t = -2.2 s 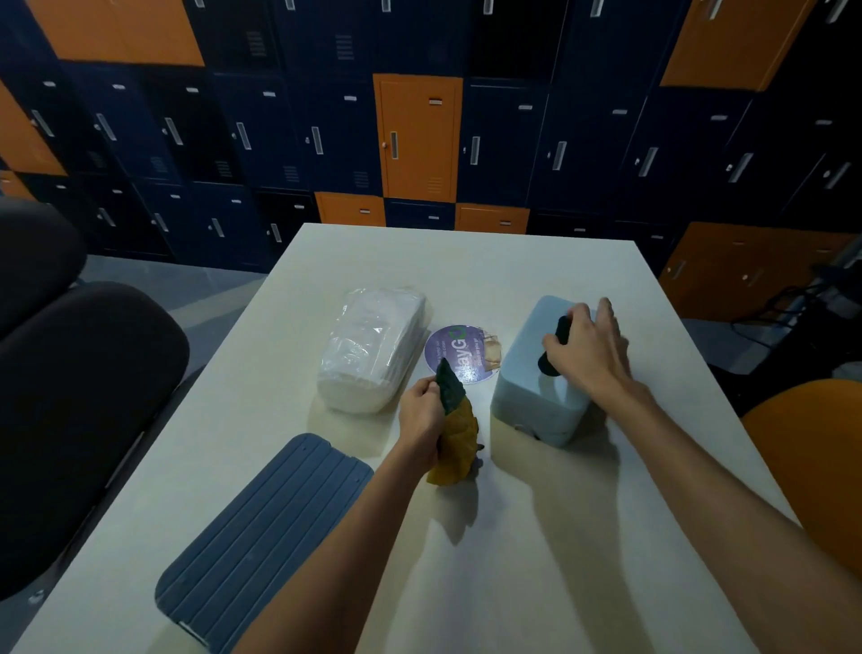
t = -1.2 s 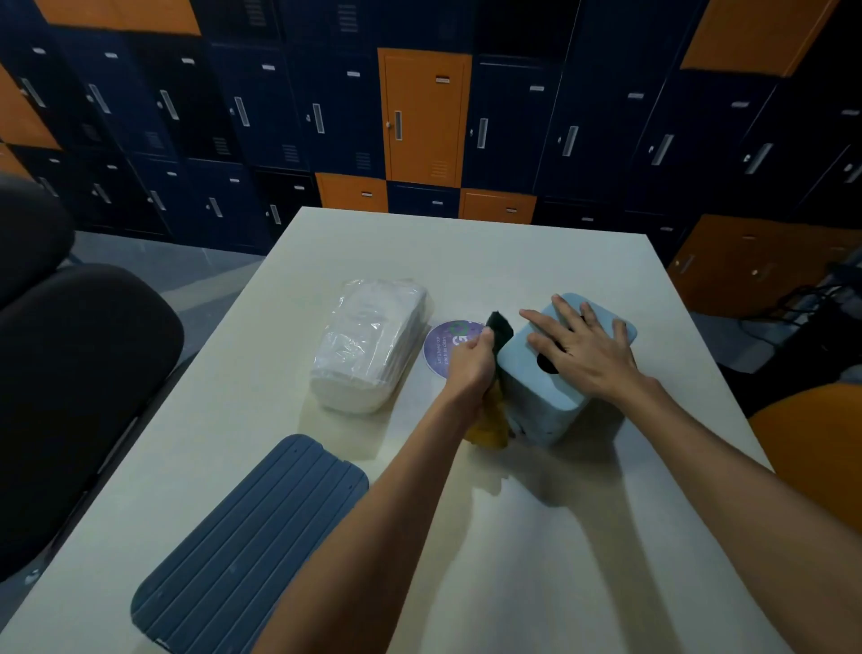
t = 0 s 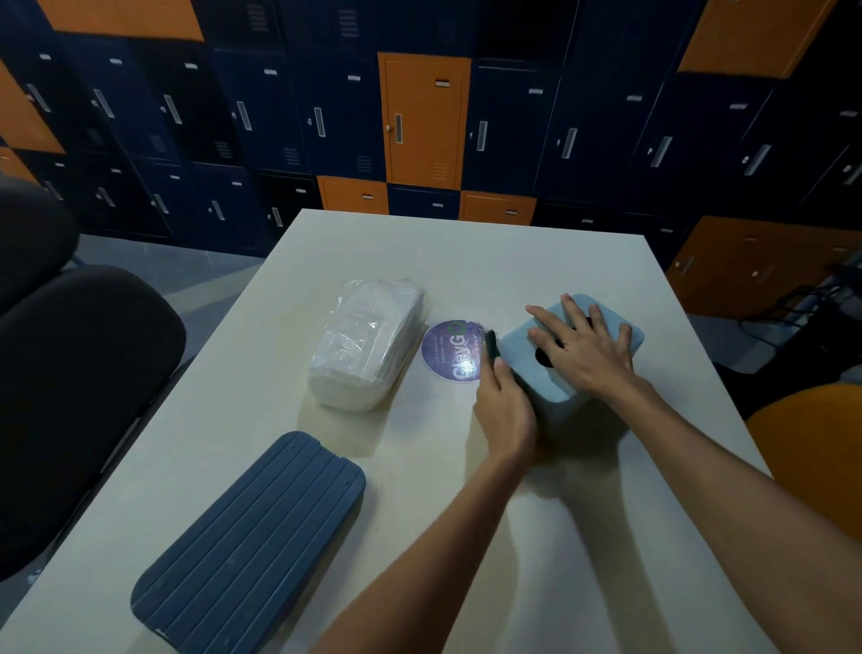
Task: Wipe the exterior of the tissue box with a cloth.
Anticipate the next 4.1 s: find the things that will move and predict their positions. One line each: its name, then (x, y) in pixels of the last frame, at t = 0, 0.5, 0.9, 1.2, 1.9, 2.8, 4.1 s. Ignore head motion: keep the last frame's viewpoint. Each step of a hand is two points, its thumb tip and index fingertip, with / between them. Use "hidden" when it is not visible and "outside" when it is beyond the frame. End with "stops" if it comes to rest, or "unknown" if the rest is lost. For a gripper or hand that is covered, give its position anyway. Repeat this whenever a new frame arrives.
yellow and green cloth: (531, 411) (535, 419) (525, 421) (545, 446) (529, 430) (570, 473) (501, 436)
left hand: (495, 361)/(491, 342) (495, 350)/(493, 330) (491, 352)/(494, 335) (513, 390)/(498, 360) (493, 363)/(491, 342) (528, 403)/(516, 374) (478, 367)/(493, 375)
right hand: (536, 330)/(533, 302) (539, 329)/(539, 300) (539, 329)/(540, 300) (538, 330)/(539, 301) (539, 327)/(540, 301) (539, 327)/(542, 301) (549, 328)/(559, 317)

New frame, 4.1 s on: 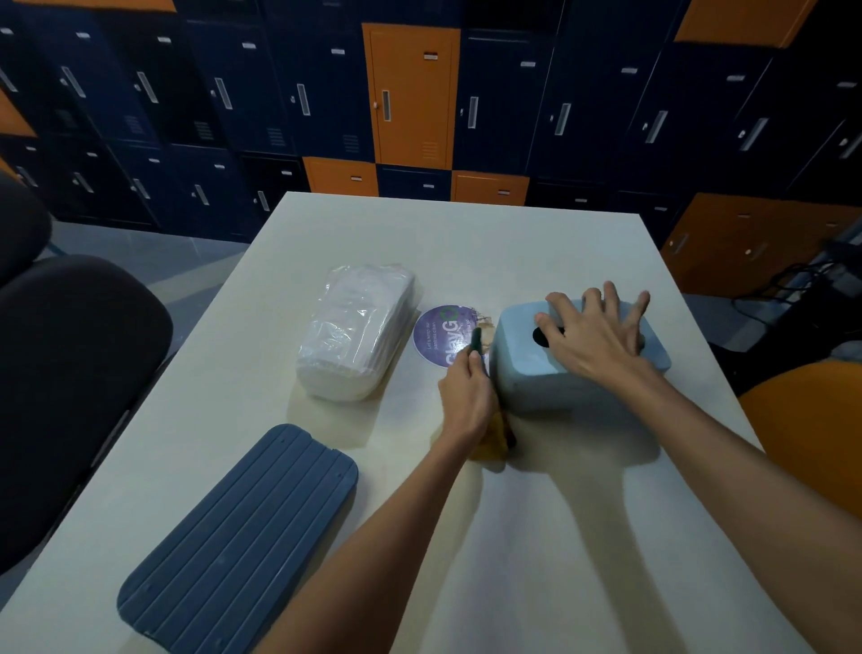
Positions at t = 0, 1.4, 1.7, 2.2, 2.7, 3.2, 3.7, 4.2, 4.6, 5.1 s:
light blue tissue box: (576, 355) (587, 355) (589, 355) (590, 355) (590, 356) (588, 369) stops
yellow and green cloth: (496, 423) (528, 351) (537, 420) (520, 413) (535, 443) (485, 430) (508, 408) (542, 418) (547, 427) (561, 433)
left hand: (471, 354)/(487, 362) (530, 362)/(526, 330) (498, 348)/(514, 354) (493, 346)/(503, 353) (500, 366)/(511, 359) (450, 366)/(472, 374) (486, 339)/(497, 346) (498, 353)/(505, 343) (509, 364)/(507, 340) (521, 365)/(516, 335)
right hand: (544, 313)/(554, 301) (552, 324)/(561, 304) (555, 313)/(564, 304) (557, 313)/(565, 307) (556, 309)/(565, 300) (571, 320)/(586, 295) (577, 320)/(577, 289) (580, 313)/(585, 284) stops

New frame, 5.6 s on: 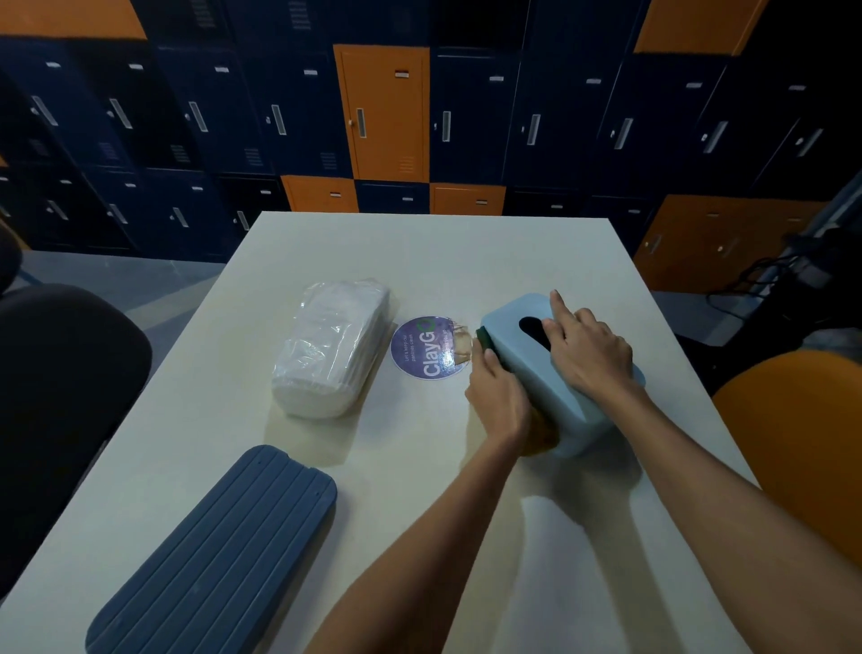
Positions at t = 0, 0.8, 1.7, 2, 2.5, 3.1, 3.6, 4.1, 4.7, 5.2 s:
yellow and green cloth: (536, 421) (550, 450) (538, 427) (560, 471) (573, 470) (568, 472) (551, 459) (520, 426) (536, 439) (538, 436)
left hand: (485, 354)/(483, 331) (506, 387)/(493, 360) (487, 365)/(484, 346) (516, 407)/(509, 381) (530, 399)/(518, 369) (535, 412)/(521, 378) (518, 386)/(512, 358) (501, 356)/(507, 341) (512, 354)/(517, 331) (520, 342)/(531, 319)
right hand: (551, 318)/(559, 288) (551, 318)/(559, 288) (551, 318)/(560, 288) (550, 318)/(560, 289) (552, 317)/(561, 288) (551, 316)/(560, 288) (553, 309)/(574, 283) (563, 308)/(592, 283) stops

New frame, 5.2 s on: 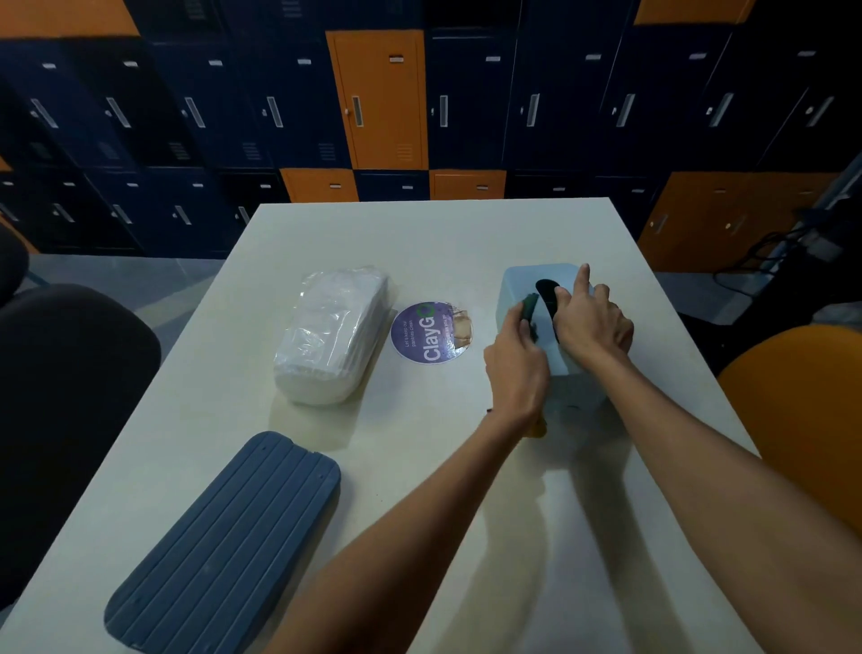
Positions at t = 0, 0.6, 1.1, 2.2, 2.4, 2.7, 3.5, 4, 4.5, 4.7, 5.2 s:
yellow and green cloth: (537, 415) (503, 407) (535, 452) (526, 412) (524, 423) (571, 437) (547, 424) (540, 421) (503, 413) (501, 415) (509, 358)
left hand: (517, 323)/(528, 299) (476, 345)/(488, 341) (502, 382)/(508, 365) (502, 352)/(512, 340) (512, 348)/(528, 350) (525, 379)/(518, 350) (512, 364)/(514, 332) (502, 364)/(502, 326) (462, 368)/(457, 337) (456, 370)/(450, 341) (491, 375)/(503, 331)
right hand: (563, 287)/(591, 263) (553, 309)/(562, 277) (561, 312)/(566, 277) (566, 311)/(572, 275) (565, 312)/(571, 275) (566, 311)/(572, 274) (568, 312)/(584, 275) (566, 302)/(584, 273) (562, 307)/(585, 277) (574, 290)/(599, 259) (554, 306)/(572, 278)

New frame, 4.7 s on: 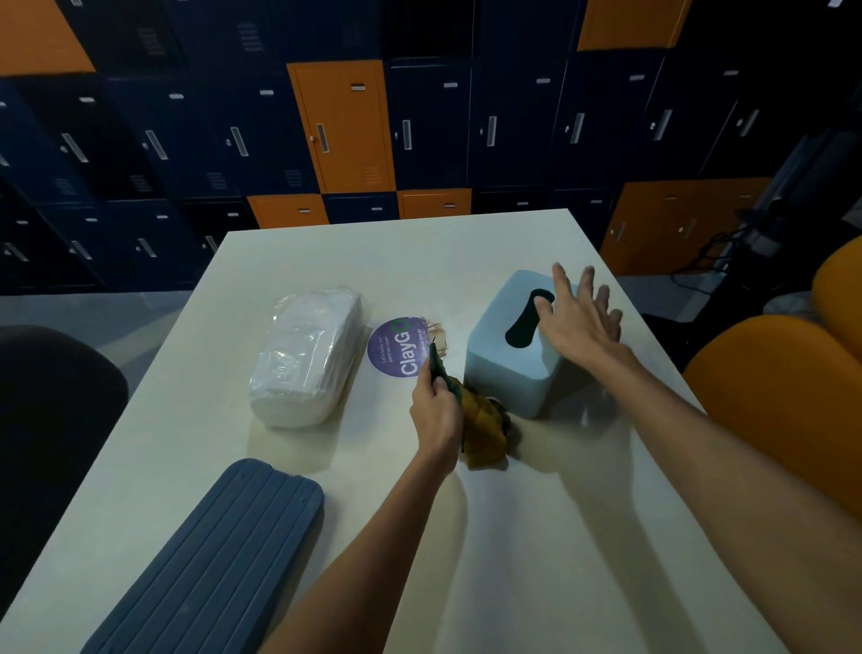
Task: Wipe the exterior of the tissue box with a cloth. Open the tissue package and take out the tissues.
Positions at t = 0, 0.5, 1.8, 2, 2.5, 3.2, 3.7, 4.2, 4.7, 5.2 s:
yellow and green cloth: (481, 422) (484, 365) (477, 505) (508, 498) (496, 477) (496, 477) (496, 477) (496, 477) (496, 477) hidden
plastic-wrapped pack of white tissues: (306, 357) (306, 357) (306, 357) (306, 357) (306, 357) (311, 353) (325, 340) (344, 307) (304, 319) (290, 308)
left hand: (434, 381)/(426, 354) (467, 383)/(475, 340) (508, 447)/(504, 443) (507, 455)/(505, 444) (391, 366)/(393, 365) (345, 377)/(285, 316) (319, 378)/(283, 286) (379, 319)/(303, 242) (355, 293)/(317, 237) (313, 336)/(275, 257)
right hand: (540, 296)/(561, 265) (522, 312)/(538, 285) (527, 338)/(509, 329) (508, 371)/(493, 364) (450, 345)/(431, 339) (300, 285)/(318, 282) (323, 289)/(359, 312) (328, 257)/(373, 268) (252, 274)/(245, 252) (286, 325)/(311, 225)

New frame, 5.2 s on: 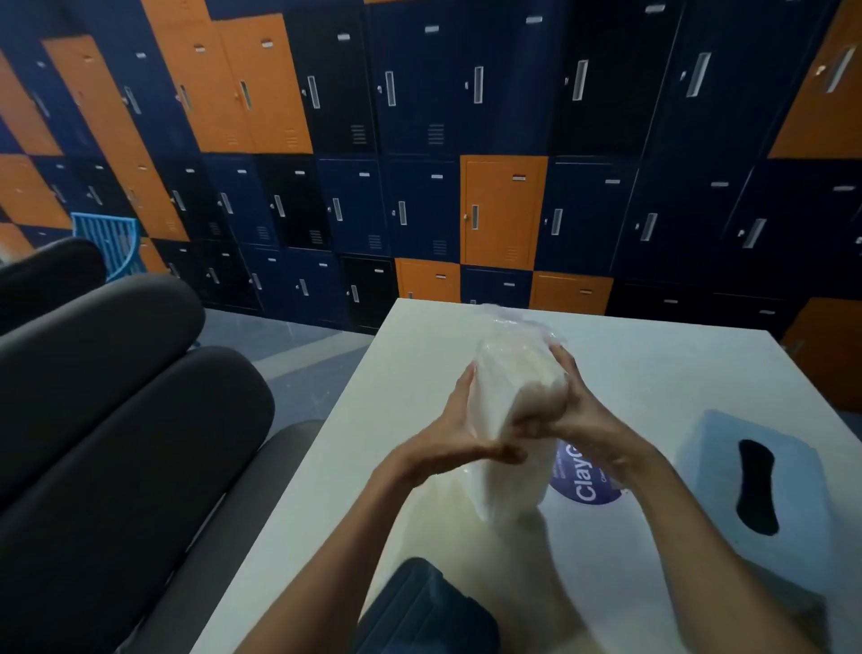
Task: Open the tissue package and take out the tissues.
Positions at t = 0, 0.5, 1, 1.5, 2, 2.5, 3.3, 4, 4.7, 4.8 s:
plastic-wrapped pack of white tissues: (515, 421) (506, 441) (475, 426) (479, 429) (486, 428) (474, 401) (380, 456) stops
left hand: (528, 453)/(490, 357) (527, 348)/(496, 269) (428, 375)/(378, 336) (463, 413)/(436, 342) (489, 504)/(478, 419) (482, 434)/(458, 348) (447, 462)/(422, 366) (426, 490)/(397, 395) (419, 486)/(386, 397) (423, 485)/(388, 395)
right hand: (509, 440)/(534, 333) (481, 421)/(516, 335) (485, 443)/(529, 329) (488, 453)/(515, 335) (488, 497)/(499, 389) (469, 444)/(462, 390) (447, 412)/(451, 411) (433, 429)/(451, 430) (467, 397)/(482, 406) (457, 415)/(478, 434)

